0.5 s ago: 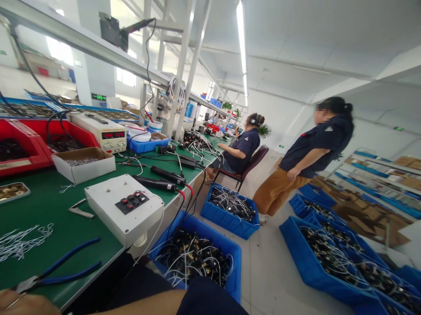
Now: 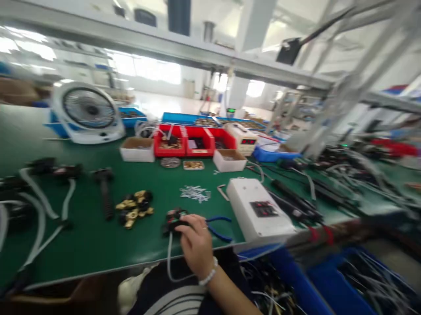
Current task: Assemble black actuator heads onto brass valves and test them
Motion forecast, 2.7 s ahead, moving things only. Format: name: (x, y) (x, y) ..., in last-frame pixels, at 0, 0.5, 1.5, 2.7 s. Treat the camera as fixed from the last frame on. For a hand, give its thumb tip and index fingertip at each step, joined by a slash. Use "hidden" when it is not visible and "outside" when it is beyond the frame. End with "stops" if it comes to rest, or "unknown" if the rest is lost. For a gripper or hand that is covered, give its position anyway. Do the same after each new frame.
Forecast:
brass valve with black collar: hidden outside (152, 210) (179, 249)
right hand: (182, 230)/(171, 230) (183, 227)/(173, 228) (181, 235)/(178, 224) (187, 261)/(186, 267)

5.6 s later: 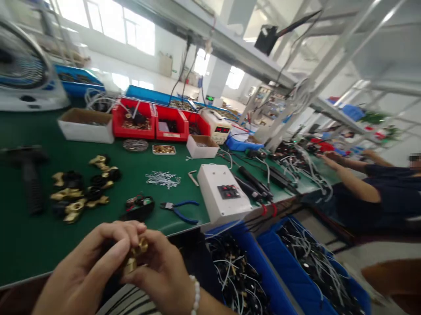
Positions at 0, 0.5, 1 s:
black actuator head with exposed circuit board: (139, 207) (142, 202) (122, 203)
brass valve with black collar: (136, 253) (150, 246) (140, 239)
right hand: (105, 296)/(126, 240) (145, 266)/(152, 230) (146, 244)/(143, 224)

